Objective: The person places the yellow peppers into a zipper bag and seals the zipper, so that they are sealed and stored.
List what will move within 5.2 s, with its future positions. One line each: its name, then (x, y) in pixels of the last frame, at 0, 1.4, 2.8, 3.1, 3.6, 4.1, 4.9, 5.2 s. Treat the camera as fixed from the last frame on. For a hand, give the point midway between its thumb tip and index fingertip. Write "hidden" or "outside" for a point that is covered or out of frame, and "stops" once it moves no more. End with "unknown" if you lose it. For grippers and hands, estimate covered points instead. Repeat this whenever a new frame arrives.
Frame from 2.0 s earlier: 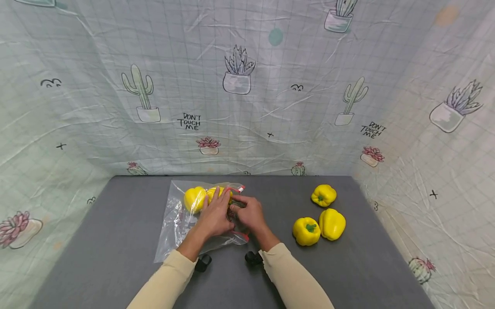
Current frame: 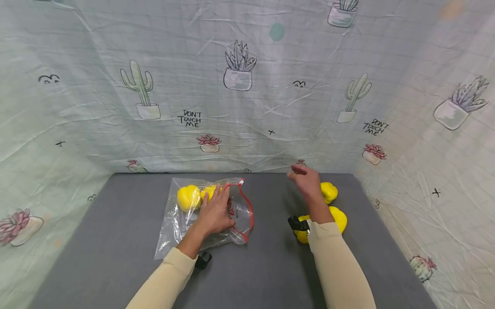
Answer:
yellow bell pepper: (328, 192) (318, 191) (294, 179) (287, 182) (277, 188) (265, 196) (251, 207) (246, 212)
right hand: (289, 170) (321, 187) (297, 174) (289, 177) (280, 182) (267, 191) (252, 202) (248, 206)

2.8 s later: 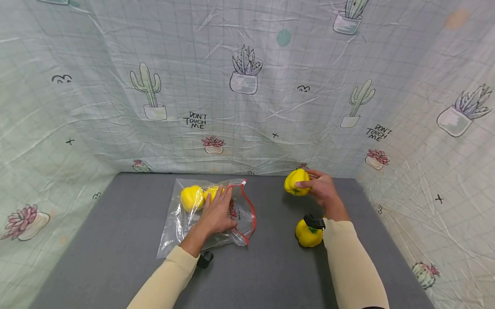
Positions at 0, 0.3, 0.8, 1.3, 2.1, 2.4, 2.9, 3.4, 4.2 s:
yellow bell pepper: (297, 182) (290, 185) (280, 190) (268, 198) (254, 209) (250, 213) (249, 213) (245, 216) (240, 218)
right hand: (300, 177) (292, 179) (283, 185) (270, 193) (255, 204) (251, 207) (252, 208) (246, 211) (241, 211)

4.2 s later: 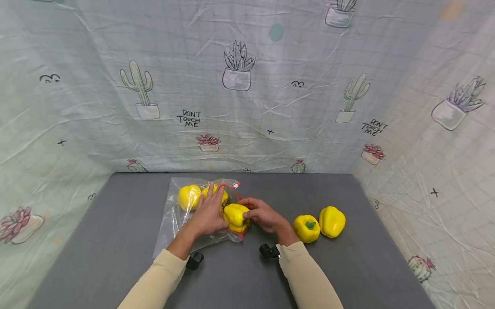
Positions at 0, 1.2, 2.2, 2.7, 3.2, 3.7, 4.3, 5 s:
yellow bell pepper: (236, 216) (228, 218) (212, 227) (209, 227) (204, 229) stops
left hand: (223, 204) (220, 198) stops
right hand: (237, 210) (229, 211) (223, 216) (218, 217) (217, 221) (241, 213) (286, 213) (299, 230)

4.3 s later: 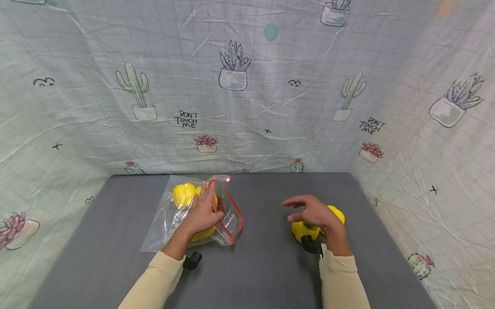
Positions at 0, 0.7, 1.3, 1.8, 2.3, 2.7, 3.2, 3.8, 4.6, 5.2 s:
yellow bell pepper: (304, 229) (302, 228) (294, 224) (284, 223) (276, 222) (269, 221) (263, 220) (253, 218) (236, 217) (228, 224)
right hand: (285, 213) (297, 230) (290, 225) (281, 223) (273, 222) (265, 221) (259, 218) (249, 217) (231, 215) (224, 218)

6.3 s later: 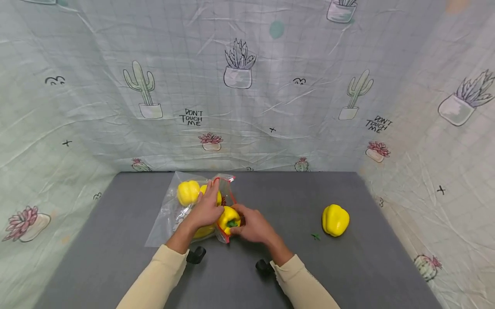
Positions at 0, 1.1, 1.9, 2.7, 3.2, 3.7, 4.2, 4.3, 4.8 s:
yellow bell pepper: (228, 220) (218, 222) (205, 227) (197, 228) stops
right hand: (228, 219) (220, 215) (215, 219) (206, 225) (227, 205) (277, 187) (327, 191) (336, 195) (334, 209)

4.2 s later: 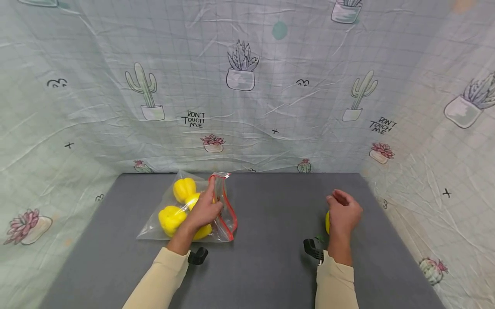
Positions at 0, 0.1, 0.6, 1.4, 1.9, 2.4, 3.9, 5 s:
yellow bell pepper: (330, 222) (330, 222) (335, 217) (319, 212) (302, 209) (292, 209) (250, 211) (219, 215)
right hand: (331, 193) (340, 197) (338, 211) (322, 204) (305, 201) (293, 201) (252, 203) (221, 211)

